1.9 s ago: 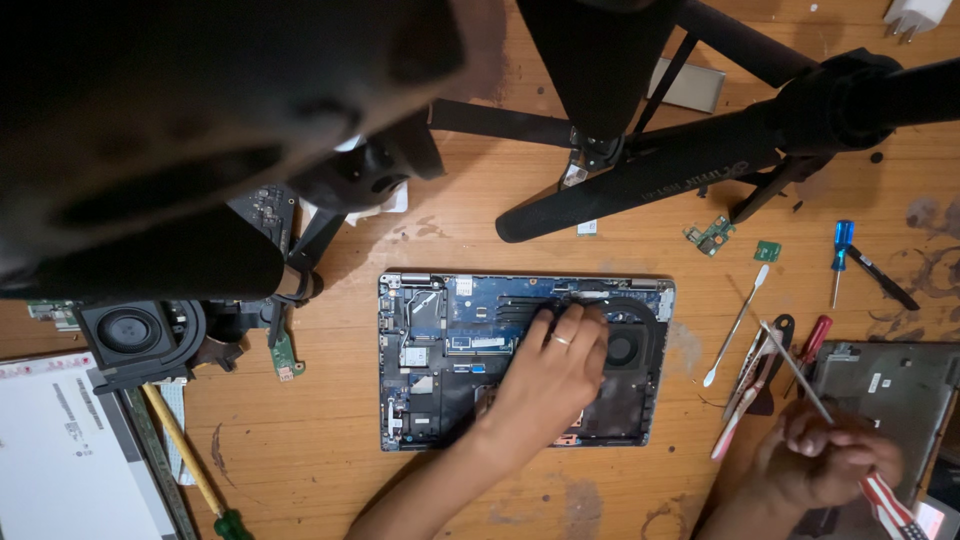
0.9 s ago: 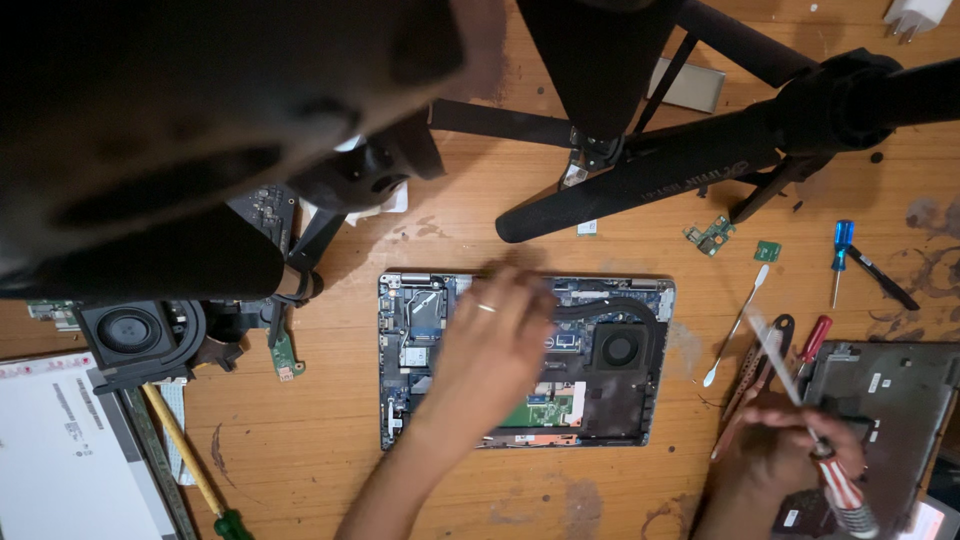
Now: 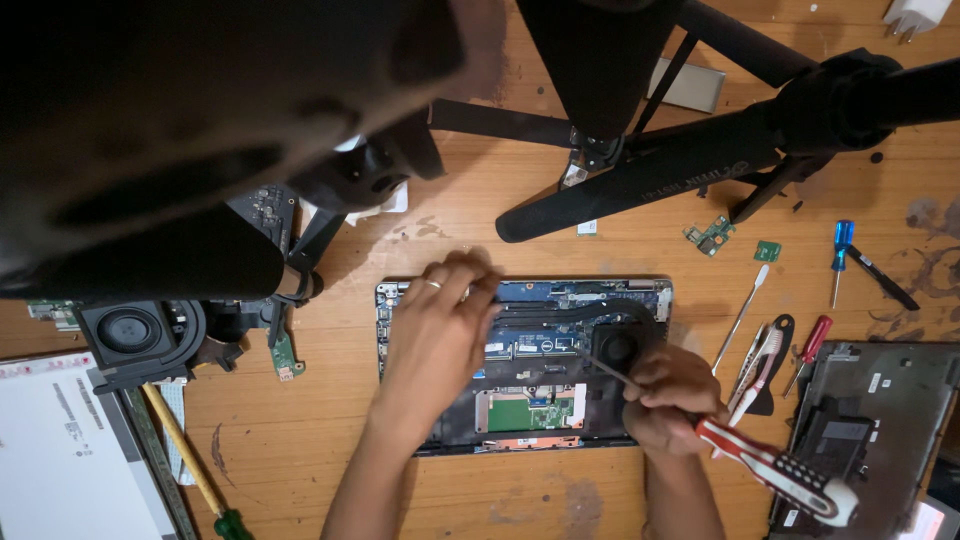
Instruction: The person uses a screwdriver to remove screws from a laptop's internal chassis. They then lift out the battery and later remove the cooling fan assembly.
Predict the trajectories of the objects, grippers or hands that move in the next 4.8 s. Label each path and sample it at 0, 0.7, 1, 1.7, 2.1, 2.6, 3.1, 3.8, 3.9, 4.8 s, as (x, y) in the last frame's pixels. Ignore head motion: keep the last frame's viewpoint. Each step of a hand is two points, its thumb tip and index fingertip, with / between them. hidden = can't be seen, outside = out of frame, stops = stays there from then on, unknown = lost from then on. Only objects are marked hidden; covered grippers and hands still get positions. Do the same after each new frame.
red and white screwdriver: (727, 441) (667, 419) (671, 410) (675, 410) (657, 437) (638, 426) (653, 415) (640, 422) (654, 425) (595, 356)
left hand: (491, 311)/(492, 279) (552, 343)/(576, 341) (553, 337)/(572, 338) (550, 344)/(576, 338) (567, 344)/(566, 347) (578, 349)/(563, 347) (584, 356)/(562, 343) (584, 348)/(562, 341) (589, 355)/(564, 341) (494, 309)/(501, 297)
right hand: (683, 428)/(652, 394) (599, 392)/(602, 368) (581, 379)/(588, 353) (637, 402)/(630, 370) (581, 389)/(592, 362) (571, 390)/(580, 361) (586, 378)/(593, 364) (579, 386)/(593, 370) (591, 375)/(595, 365) (548, 332)/(537, 316)

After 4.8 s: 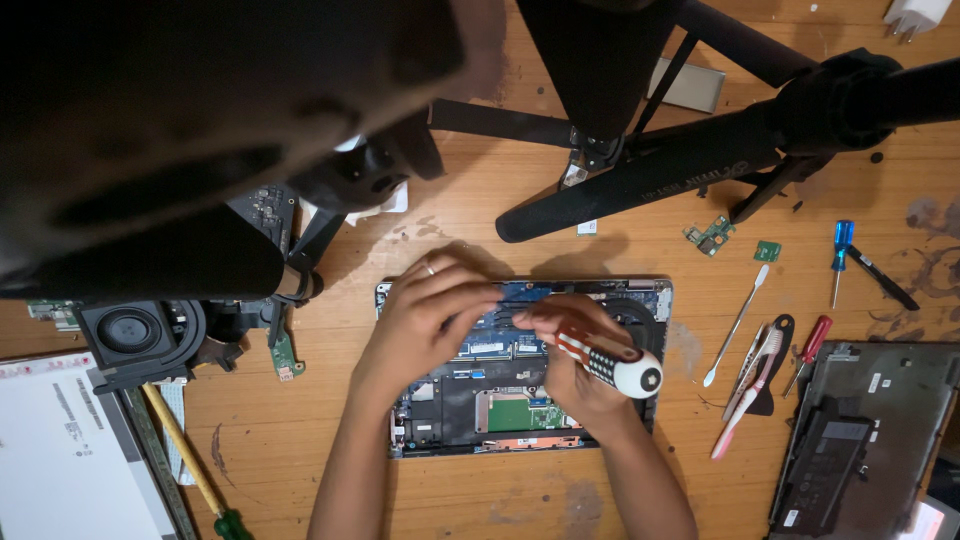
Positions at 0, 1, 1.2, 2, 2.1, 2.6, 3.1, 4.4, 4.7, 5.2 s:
red and white screwdriver: (593, 357) (543, 379) (550, 367) (544, 385) (541, 382) (553, 379) (563, 389) (594, 385) (680, 386) (691, 358)
left hand: (492, 309)/(499, 298) (501, 321)/(504, 308) (502, 320)/(502, 310) (500, 318)/(498, 316) (503, 320)/(488, 318) (515, 324)/(504, 315) (516, 330)/(504, 319) (520, 333)/(518, 308) (536, 336)/(516, 294) (513, 304)/(501, 294)
right hand: (546, 333)/(535, 317) (506, 352)/(512, 331) (507, 374)/(512, 327) (500, 353)/(505, 343) (501, 355)/(506, 341) (505, 351)/(512, 338) (506, 365)/(516, 343) (543, 349)/(535, 328) (660, 371)/(609, 351) (661, 340)/(611, 332)

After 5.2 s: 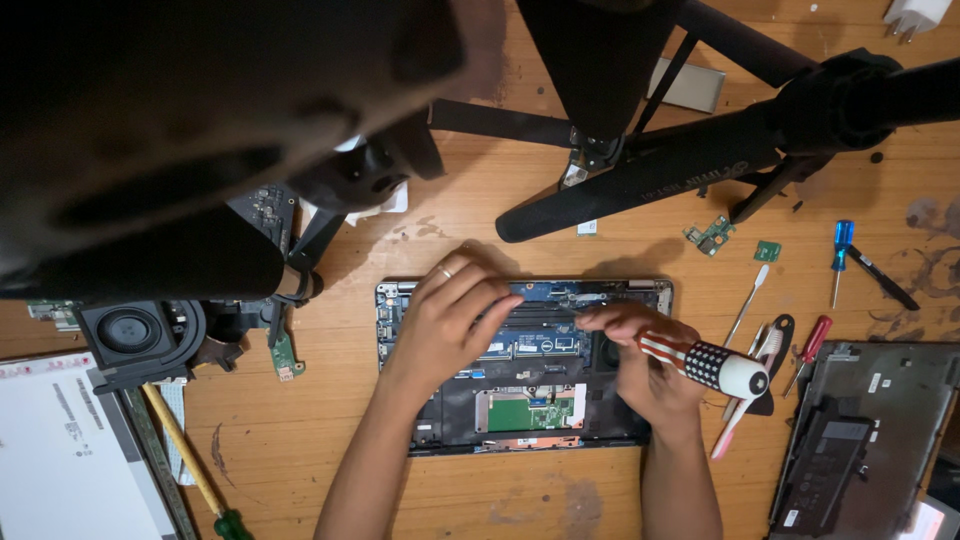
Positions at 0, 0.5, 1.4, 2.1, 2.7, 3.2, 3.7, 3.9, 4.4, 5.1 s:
red and white screwdriver: (693, 359) (664, 375) (634, 390) (641, 375) (637, 381) (619, 375) (670, 384) (675, 367) (672, 410) (579, 424)
left hand: (515, 304)/(503, 295) (550, 335)/(574, 323) (577, 315)/(559, 322) (567, 326)/(571, 322) (579, 322)/(562, 318) (568, 317)/(558, 320) (581, 330)/(568, 328) (582, 324)/(582, 310) (575, 347)/(584, 338) (494, 341)/(513, 335)
right hand: (663, 340)/(613, 332) (596, 330)/(607, 322) (583, 371)/(596, 345) (586, 351)/(598, 334) (584, 339)/(593, 337) (566, 359)/(586, 333) (591, 361)/(607, 341) (610, 334)/(615, 329) (638, 363)/(616, 344) (542, 396)/(549, 368)

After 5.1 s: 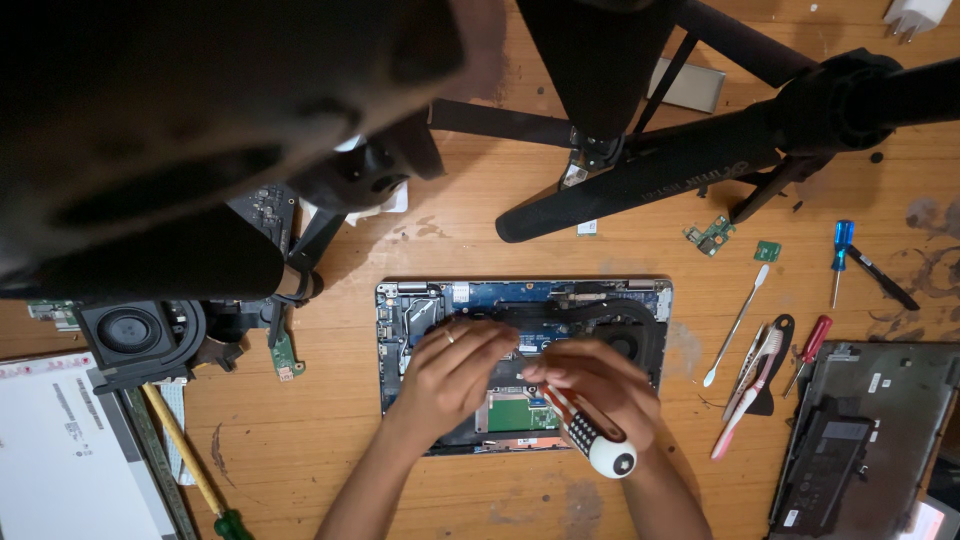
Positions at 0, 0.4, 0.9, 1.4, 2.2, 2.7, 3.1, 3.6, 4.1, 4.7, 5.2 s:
red and white screwdriver: (579, 426) (563, 423) (568, 416) (563, 442) (539, 421) (572, 425) (577, 416) (588, 415) (587, 397) (756, 320) (724, 312)
left hand: (494, 343)/(513, 337) (503, 343)/(510, 336) (504, 346)/(512, 337) (513, 347)/(501, 344) (510, 348)/(494, 349) (513, 350)/(503, 349) (515, 349)/(510, 343) (517, 347)/(513, 341) (517, 339)/(509, 335) (531, 339)/(524, 312) (515, 340)/(522, 317)
right hand: (541, 398)/(549, 370) (525, 393)/(532, 369) (526, 415)/(542, 380) (519, 418)/(523, 392) (501, 409)/(503, 380) (515, 396)/(520, 365) (532, 381)/(527, 358) (523, 391)/(530, 367) (541, 380)/(536, 368) (738, 362)/(746, 358) (714, 344)/(730, 347)

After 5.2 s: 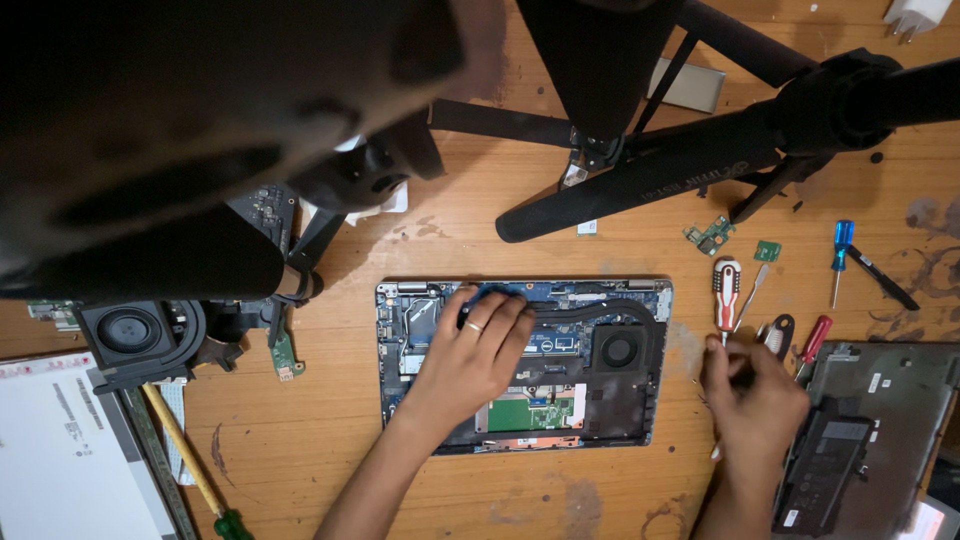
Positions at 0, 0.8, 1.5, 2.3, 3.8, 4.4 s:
red and white screwdriver: (725, 310) (702, 304) stops
left hand: (517, 340)/(524, 316) (524, 335)/(539, 308) (533, 334)/(540, 307) (606, 356)/(594, 351) (622, 319)/(625, 309) (623, 326)/(624, 312)
right hand: (715, 343)/(731, 345) (619, 386)/(655, 330) (623, 389)/(660, 334) (619, 390)/(657, 338) (620, 381)/(656, 332) (620, 381)/(653, 333)

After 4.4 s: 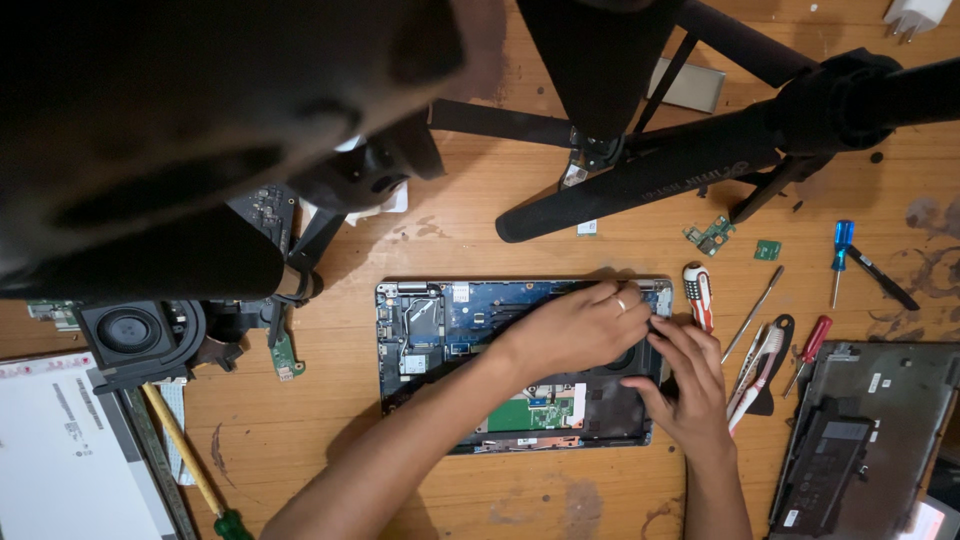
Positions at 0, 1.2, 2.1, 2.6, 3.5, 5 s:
left hand: (621, 327)/(622, 313) (602, 336)/(616, 316) (602, 339)/(605, 332) (608, 330)/(612, 325) (602, 324)/(610, 322) (610, 332)/(613, 328)
right hand: (618, 382)/(652, 334) (617, 393)/(662, 332) (619, 386)/(667, 328) (619, 384)/(667, 328) (621, 392)/(675, 327) (613, 388)/(660, 327)

